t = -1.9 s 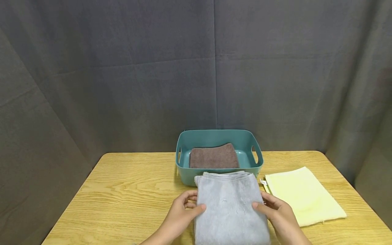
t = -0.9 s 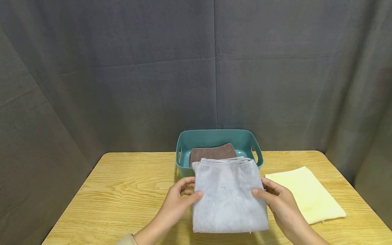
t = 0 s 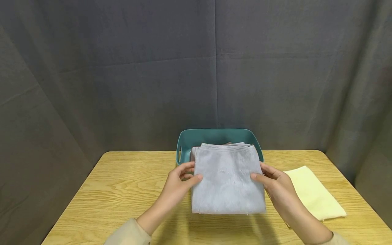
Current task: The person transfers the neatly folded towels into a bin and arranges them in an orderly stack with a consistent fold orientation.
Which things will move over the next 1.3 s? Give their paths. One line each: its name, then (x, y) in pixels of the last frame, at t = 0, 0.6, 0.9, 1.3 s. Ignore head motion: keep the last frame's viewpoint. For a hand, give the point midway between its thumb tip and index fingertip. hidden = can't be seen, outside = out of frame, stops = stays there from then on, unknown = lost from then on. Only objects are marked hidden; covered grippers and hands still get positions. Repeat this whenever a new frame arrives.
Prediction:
folded light gray towel: (227, 178) (224, 168) (223, 161) (221, 154)
left hand: (199, 166) (197, 156) (196, 152) (196, 146)
right hand: (250, 165) (246, 154) (244, 149) (242, 143)

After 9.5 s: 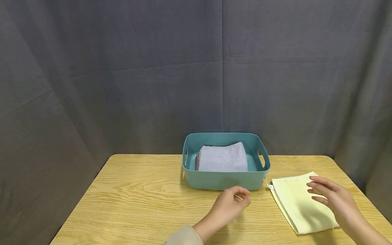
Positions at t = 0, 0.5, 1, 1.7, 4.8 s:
left hand: (249, 193) (253, 196) (260, 197) (267, 195) (284, 199)
right hand: (304, 178) (311, 183) (320, 186) (330, 184) unknown

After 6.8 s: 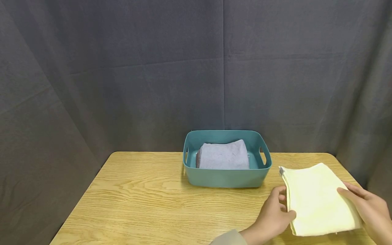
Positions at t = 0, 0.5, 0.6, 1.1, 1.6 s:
folded pale yellow towel: (318, 200) (316, 200) (314, 200) (304, 200) (293, 198)
left hand: (286, 195) (281, 195) (280, 194) (267, 193) (255, 192)

